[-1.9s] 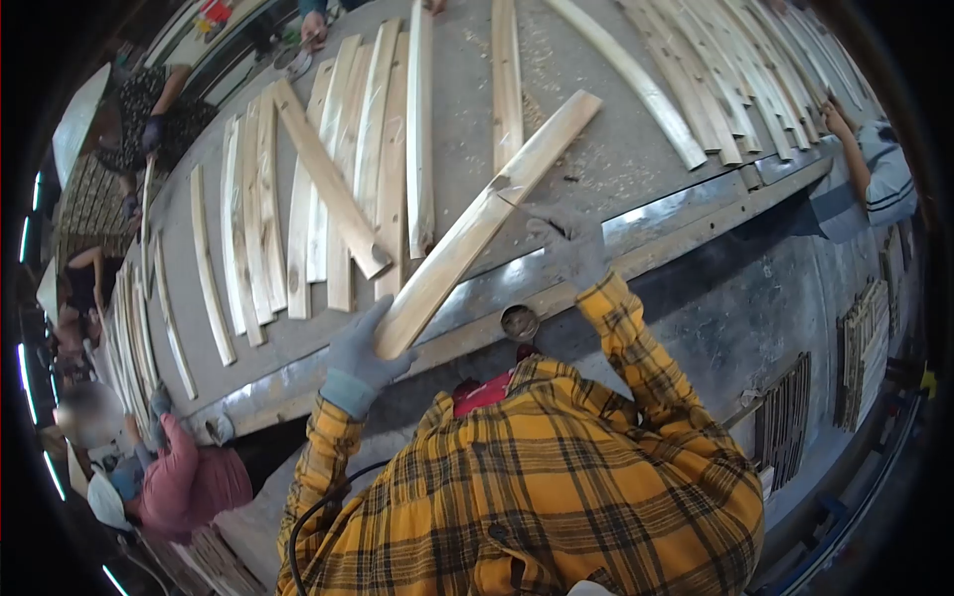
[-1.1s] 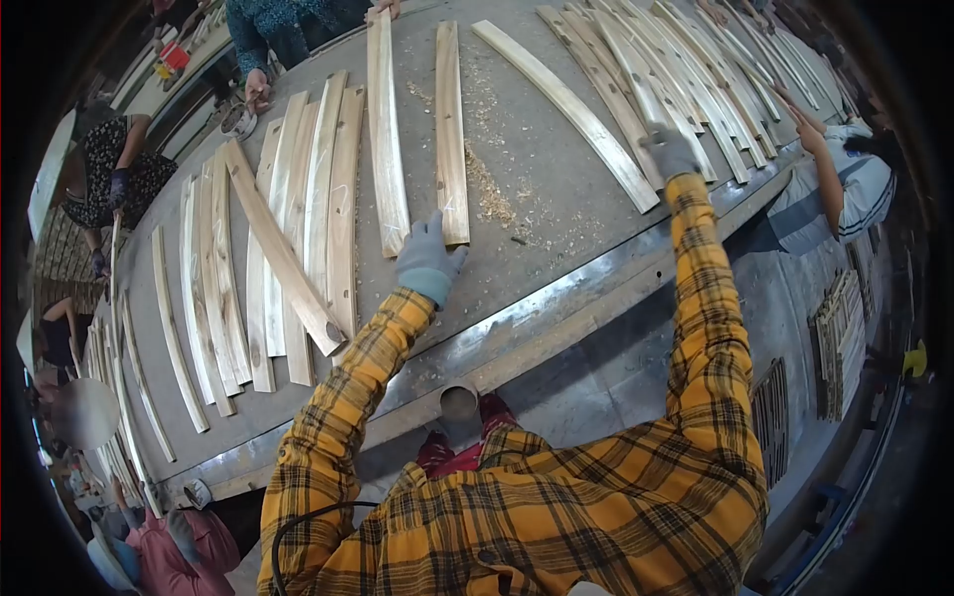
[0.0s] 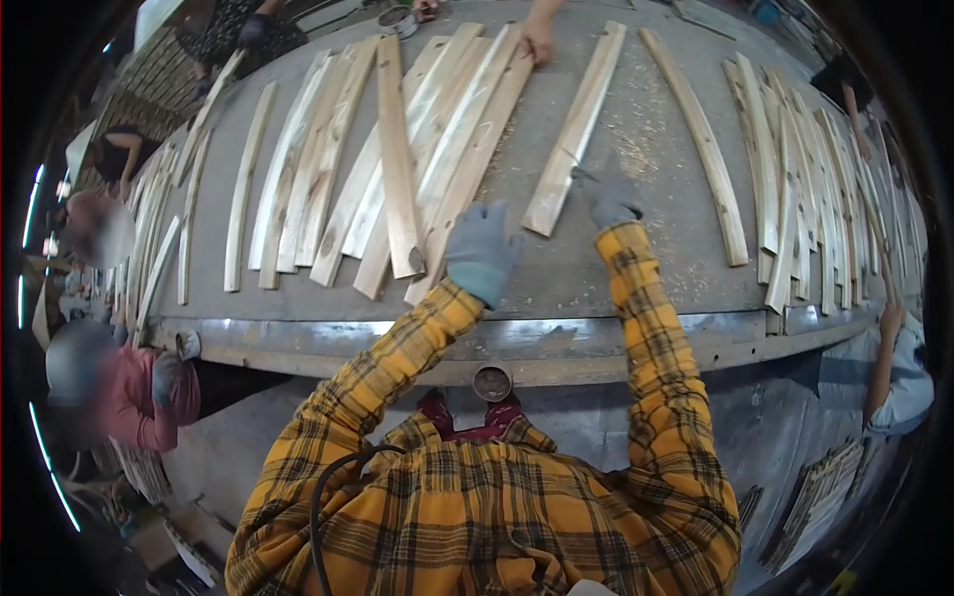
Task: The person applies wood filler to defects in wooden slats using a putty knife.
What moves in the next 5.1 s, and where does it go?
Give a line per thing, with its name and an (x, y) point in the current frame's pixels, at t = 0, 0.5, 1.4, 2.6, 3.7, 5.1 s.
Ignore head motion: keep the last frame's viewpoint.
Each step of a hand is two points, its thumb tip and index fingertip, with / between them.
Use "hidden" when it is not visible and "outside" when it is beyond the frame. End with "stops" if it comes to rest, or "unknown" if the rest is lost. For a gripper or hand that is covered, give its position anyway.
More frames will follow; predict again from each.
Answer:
putty knife: (586, 174) (550, 208) (463, 294) (384, 234) (514, 251) (364, 276)
wooden slat: (577, 127) (623, 104) (571, 144) (571, 144) hidden hidden
wooden slat: (395, 156) (388, 134) (313, 257) (339, 234) (622, 188) (622, 188)
wooden slat: (429, 149) (429, 149) (429, 149) (429, 149) (392, 222) (346, 276)
left hand: (519, 239)/(503, 206) (416, 230)/(379, 203) (311, 312)/(342, 318) (397, 318)/(383, 284) (342, 348)/(327, 304) (283, 378)/(273, 319)
right hand: (586, 178)/(609, 166) (662, 178)/(692, 149) (469, 311)/(466, 292) (369, 252)/(393, 247) (516, 274)/(506, 253) (382, 297)/(368, 273)

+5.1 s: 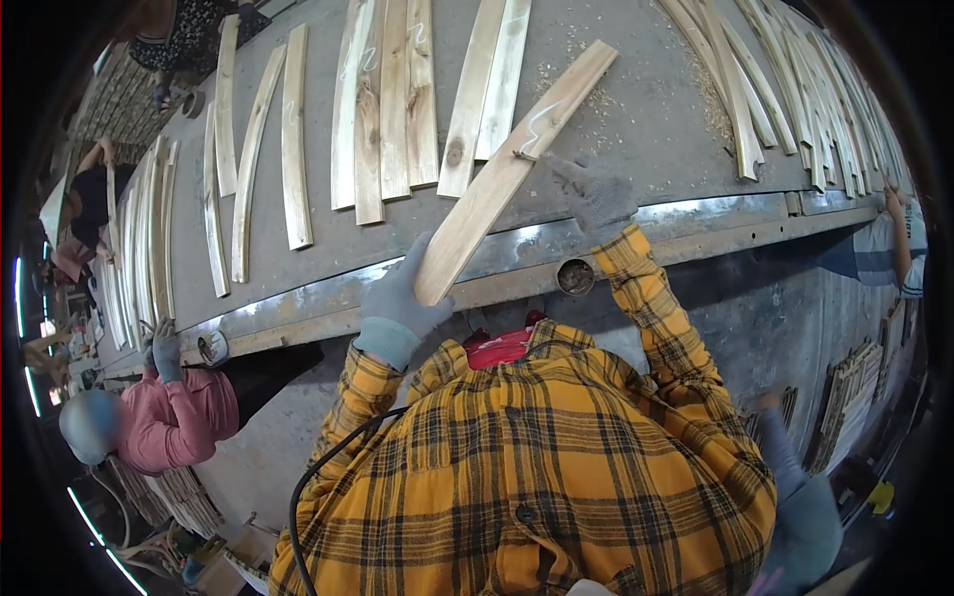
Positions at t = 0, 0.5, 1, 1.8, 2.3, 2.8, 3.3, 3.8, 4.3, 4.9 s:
putty knife: (540, 162) (530, 158) (535, 164) (547, 157) (577, 140) (585, 133) (613, 132) (590, 138) (554, 158) (576, 129)
wooden slat: (511, 167) (514, 157) (505, 151) (529, 148) (542, 147) (546, 145) (550, 144) (541, 150) (551, 143) (547, 144)
right hand: (564, 181)/(547, 157) (561, 178)/(550, 165) (569, 182)/(556, 165) (568, 181)/(550, 158) (594, 160)/(581, 139) (601, 156)/(596, 146) (615, 147)/(613, 133) (592, 158)/(591, 138) (579, 182)/(563, 159) (592, 152)/(582, 130)

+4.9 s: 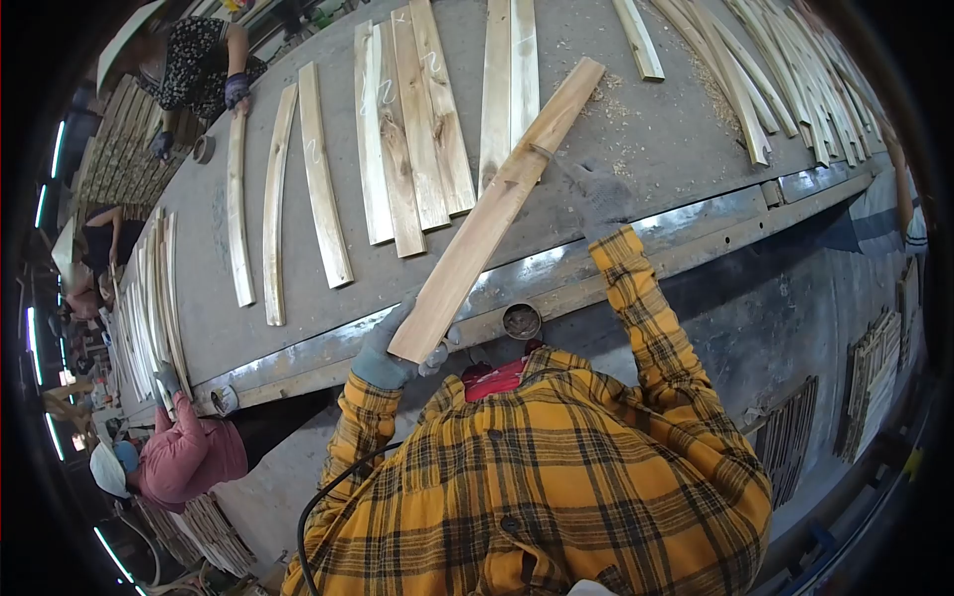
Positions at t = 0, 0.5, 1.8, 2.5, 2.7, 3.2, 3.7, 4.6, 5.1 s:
putty knife: (555, 159) (554, 165) (585, 184) hidden hidden hidden (567, 212) (534, 193) (494, 195)
wooden slat: (499, 201) (503, 200) (543, 177) (632, 44) stops
wooden slat: (496, 89) (496, 89) (496, 89) (490, 84) (461, 67) (563, 104) stops
pale wooden slat: (523, 69) (523, 69) (523, 69) (523, 69) (523, 69) (521, 80) (465, 141) (463, 162) (555, 79)
left hand: (400, 294)/(446, 299) (403, 293)/(451, 308) (482, 295)/(502, 293) (533, 201)/(485, 151) (523, 185)/(471, 139) (507, 194)/(511, 198) (480, 258)/(455, 222) (472, 236)/(490, 240) (469, 233)/(456, 213)
right hand: (572, 179)/(560, 160) (567, 173)/(560, 168) (581, 201)/(578, 197) (641, 83)/(665, 74) (579, 125)/(602, 113) (523, 188)/(556, 162) (548, 224)/(553, 224) (520, 216)/(527, 209) (603, 136)/(613, 123)

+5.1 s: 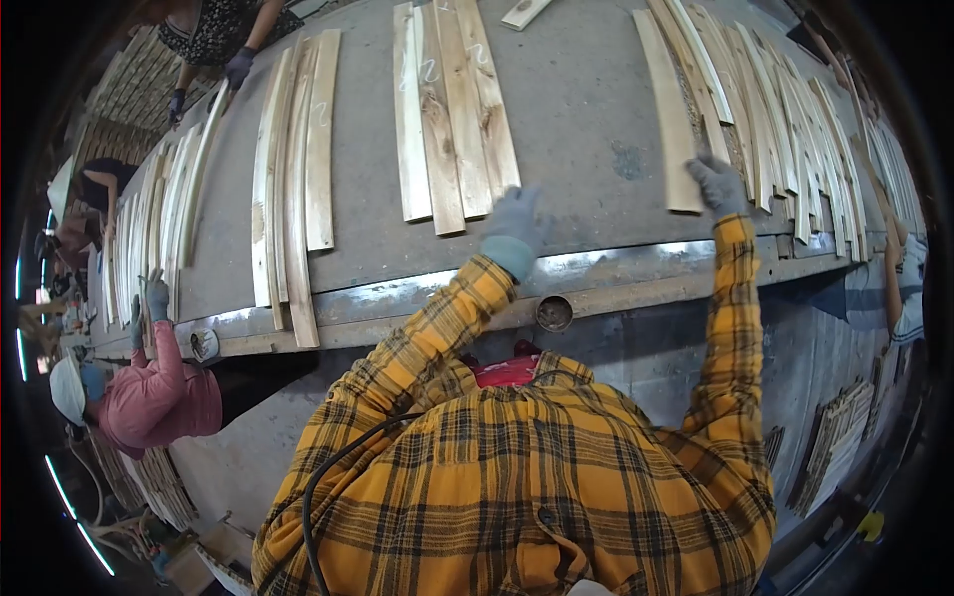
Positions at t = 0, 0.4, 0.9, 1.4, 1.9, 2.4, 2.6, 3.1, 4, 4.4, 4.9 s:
putty knife: (582, 189) (552, 184) (517, 180) (534, 214) (561, 315) (565, 318) (590, 284) (567, 197) (567, 190) (566, 199) (587, 195)
pale wooden slat: (410, 113) (410, 113) (361, 115) (480, 89) stops
knotty wooden slat: (438, 122) (428, 113) (387, 115) (502, 103) stops
wooden slat: (462, 107) (455, 96) (418, 97) (564, 48) stops
knotty wooden slat: (490, 98) (490, 98) (489, 92) (442, 160) (475, 228) (503, 219) (531, 205) (529, 202) (545, 193) stops
left hand: (552, 216)/(541, 196) (502, 208)/(491, 190) (433, 220)/(419, 207) (457, 260)/(468, 258) (408, 289)/(430, 306) (435, 276)/(454, 297) (436, 272)/(458, 295) (434, 262)/(468, 288) (439, 258)/(472, 285) (440, 258)/(471, 287) (430, 269)/(460, 297)
right hand: (681, 165)/(685, 157) (549, 183)/(560, 165) (513, 207)/(539, 161) (547, 247)/(546, 225) (571, 320)/(571, 313) (578, 327)/(577, 325) (590, 303)/(587, 293) (586, 218)/(579, 201) (590, 205)/(572, 188) (589, 210)/(576, 196) (591, 210)/(582, 192)

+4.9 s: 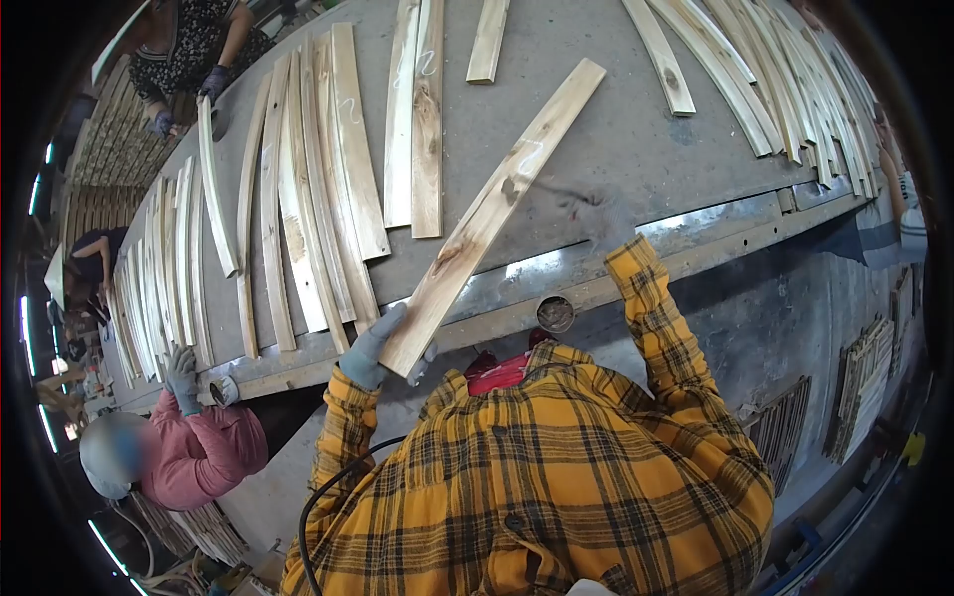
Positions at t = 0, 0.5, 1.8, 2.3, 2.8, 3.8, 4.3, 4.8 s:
putty knife: (552, 189) (558, 145) (558, 156) (564, 153) (572, 154) (575, 156) (569, 171) (537, 201)
knotty wooden slat: (490, 212) (499, 206) (523, 203) (521, 197) (524, 179) (535, 185) (530, 186) (521, 184)
left hand: (395, 301)/(433, 321) (393, 306)/(433, 326) (447, 333)/(450, 311) (442, 326)/(450, 310) (440, 323)/(432, 293) (437, 323)/(434, 297) (431, 287)/(460, 303) (429, 245)/(492, 271)
right hand: (558, 204)/(545, 187) (577, 160)/(561, 141) (567, 178)/(561, 148) (585, 179)/(565, 150) (597, 171)/(590, 164) (588, 173)/(574, 149) (590, 192)/(569, 167) (560, 226)/(543, 196)

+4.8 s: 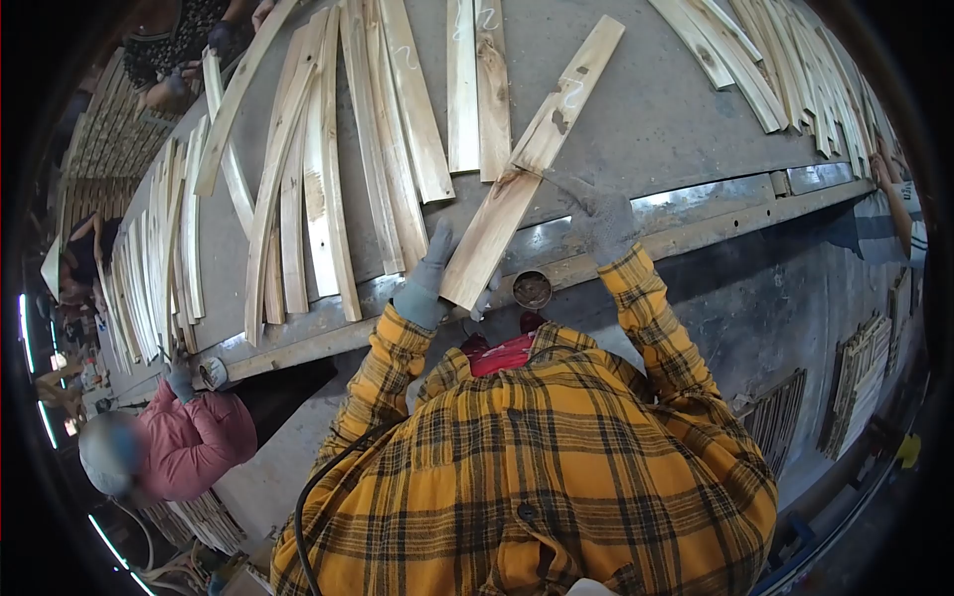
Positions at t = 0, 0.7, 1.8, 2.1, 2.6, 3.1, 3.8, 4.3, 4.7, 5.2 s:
putty knife: (543, 174) (586, 206) (528, 134) (558, 159) (573, 171) (593, 189) (527, 309) (526, 323) (463, 255) (450, 259)
pale wooden slat: (462, 83) (462, 83) (403, 57) (370, 89) (368, 93) (336, 178) stops
knotty wooden slat: (493, 89) (493, 89) (510, 60) (527, 73) (522, 81) (522, 81) hidden hidden hidden hidden
knotty wooden slat: (529, 156) (530, 141) (613, 80) (613, 80) (640, 86) (520, 133) (444, 240) (445, 239) (429, 249) (422, 248)
left hand: (439, 216)/(499, 242) (459, 190)/(517, 216) (447, 156)/(426, 128) (416, 192)/(390, 167) (363, 197)/(338, 177) (502, 261)/(497, 214) (421, 316)/(433, 317) (402, 298)/(434, 314) (374, 291)/(431, 308) (367, 286)/(431, 304)
right hand: (565, 199)/(549, 170) (557, 200)/(561, 183) (515, 156)/(558, 116) (544, 177)/(580, 127) (629, 179)/(673, 153) (579, 224)/(597, 194) (543, 319)/(547, 314) (538, 334)/(538, 321) (502, 280)/(489, 263) (491, 278)/(466, 254)

